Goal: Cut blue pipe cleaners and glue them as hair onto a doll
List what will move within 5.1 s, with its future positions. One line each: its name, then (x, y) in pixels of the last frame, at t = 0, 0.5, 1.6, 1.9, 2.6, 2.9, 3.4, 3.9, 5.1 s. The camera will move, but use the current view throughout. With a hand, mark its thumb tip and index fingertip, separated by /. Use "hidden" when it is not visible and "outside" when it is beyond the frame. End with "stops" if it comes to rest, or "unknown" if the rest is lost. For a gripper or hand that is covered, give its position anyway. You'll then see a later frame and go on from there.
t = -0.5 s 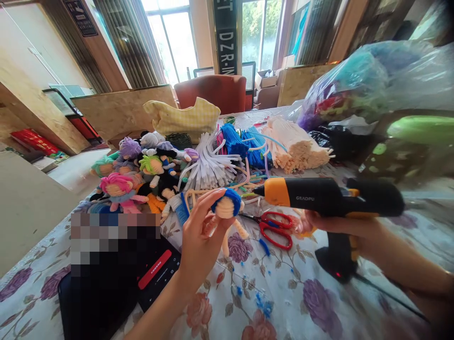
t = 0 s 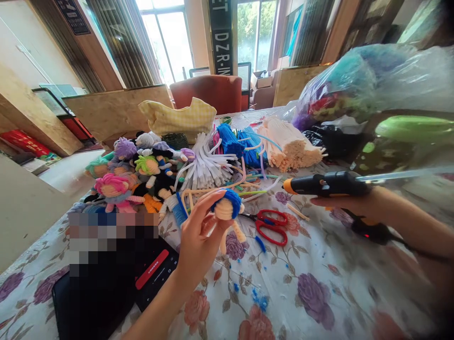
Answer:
blue-haired pipe cleaner doll: (225, 209) (227, 211) (228, 213) (224, 209) (224, 208) (224, 208) (218, 206) stops
short blue pipe cleaner piece: (260, 244) (260, 244) (260, 244) (260, 244) (260, 244) (257, 230) (247, 196) (228, 188) (226, 191)
left hand: (229, 218)/(223, 195) (232, 221)/(226, 198) (233, 223)/(230, 200) (230, 219)/(224, 195) (229, 218)/(222, 195) (230, 218)/(222, 194) (226, 216)/(216, 194) (221, 215)/(211, 195) (222, 214)/(211, 194)

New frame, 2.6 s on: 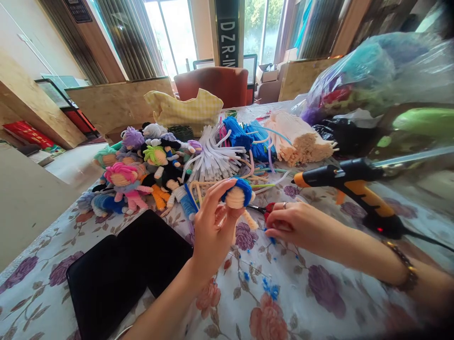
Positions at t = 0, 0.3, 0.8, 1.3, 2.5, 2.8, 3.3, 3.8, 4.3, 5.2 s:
blue-haired pipe cleaner doll: (236, 197) (236, 197) (230, 195) stops
short blue pipe cleaner piece: (272, 239) (269, 223) (263, 183) (242, 175) (243, 177) (243, 179) (246, 179) (260, 200) (257, 224) (257, 224)
left hand: (241, 208)/(235, 184) (241, 208)/(234, 183) (237, 205)/(228, 183) stops
right hand: (268, 228)/(273, 233) (270, 224)/(276, 231) (263, 184)/(256, 181) (246, 183)/(249, 179) (248, 182)/(253, 173) (251, 183)/(250, 177) (253, 181)/(246, 183) (263, 196)/(267, 207) (285, 207)/(288, 218) (247, 169)/(245, 167)

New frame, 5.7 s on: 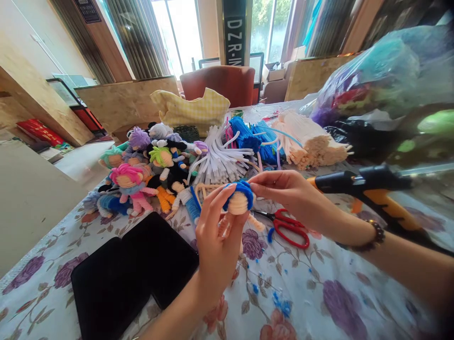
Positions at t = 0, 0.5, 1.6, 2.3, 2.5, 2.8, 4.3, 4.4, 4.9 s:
short blue pipe cleaner piece: (245, 183) (253, 182) (247, 191) (246, 191) (246, 191) (247, 192) (245, 190) (245, 190) (248, 193)
right hand: (249, 190)/(244, 190) (253, 183)/(252, 189) (250, 190)/(254, 197) (252, 190)/(254, 197) (252, 190)/(254, 198) (253, 190)/(255, 198) (247, 190)/(245, 185) stops

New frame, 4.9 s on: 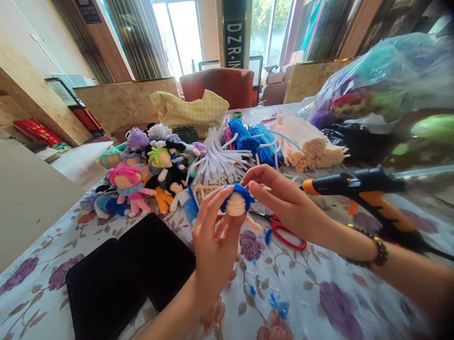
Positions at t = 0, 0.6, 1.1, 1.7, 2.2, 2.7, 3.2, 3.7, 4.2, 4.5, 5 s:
left hand: (242, 215)/(233, 191) (244, 214)/(234, 190) (241, 209)/(229, 187) (241, 208)/(230, 186) (242, 209)/(228, 187) (239, 211)/(230, 190) (239, 212)/(230, 192) (239, 212)/(230, 190) (237, 215)/(244, 196) stops
right hand: (248, 183)/(245, 186) (254, 180)/(246, 185) (258, 179)/(259, 193) (262, 176)/(273, 202) (251, 189)/(251, 194) (254, 197)/(247, 198) (249, 196)/(247, 205) (253, 193)/(250, 201) (251, 195)/(251, 206) (251, 194)/(246, 199) (257, 183)/(258, 192)

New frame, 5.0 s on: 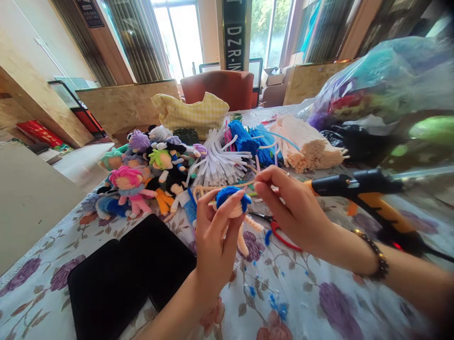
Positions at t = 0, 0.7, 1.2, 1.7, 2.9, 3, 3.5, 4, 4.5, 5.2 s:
left hand: (238, 216)/(244, 196) (239, 215)/(240, 190) (240, 214)/(240, 188) (238, 214)/(245, 188) (236, 216)/(241, 188) (236, 215)/(241, 188) (238, 214)/(244, 187) (238, 214)/(242, 186) (246, 218)/(227, 180) (245, 218)/(227, 181)
right hand: (256, 185)/(257, 193) (251, 192)/(249, 199) (250, 191)/(247, 195) (240, 196)/(238, 198) (240, 184)/(240, 199) (242, 183)/(242, 199) (239, 180)/(246, 200) (242, 176)/(248, 196) (236, 185)/(237, 192) (246, 175)/(246, 185)

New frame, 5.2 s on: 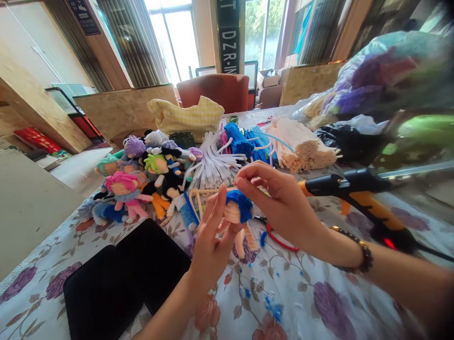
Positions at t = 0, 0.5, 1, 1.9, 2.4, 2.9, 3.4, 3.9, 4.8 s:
blue-haired pipe cleaner doll: (235, 210) (230, 207) (230, 207) (221, 204) (219, 206) (219, 203) (220, 205) (223, 203) (228, 206)
left hand: (239, 221)/(219, 185) (233, 215)/(224, 190) (233, 214)/(227, 193) (229, 213)/(213, 189) (227, 216)/(212, 193) (227, 211)/(212, 189) (226, 213)/(214, 192) (229, 212)/(216, 189) (230, 216)/(219, 192)
right hand: (237, 179)/(237, 189) (232, 190)/(229, 190) (233, 193)/(234, 198) (243, 208)/(237, 214) (245, 213)/(242, 219) (249, 205)/(244, 209) (246, 205)/(243, 209) (247, 190)/(242, 195) (242, 177)/(242, 186)

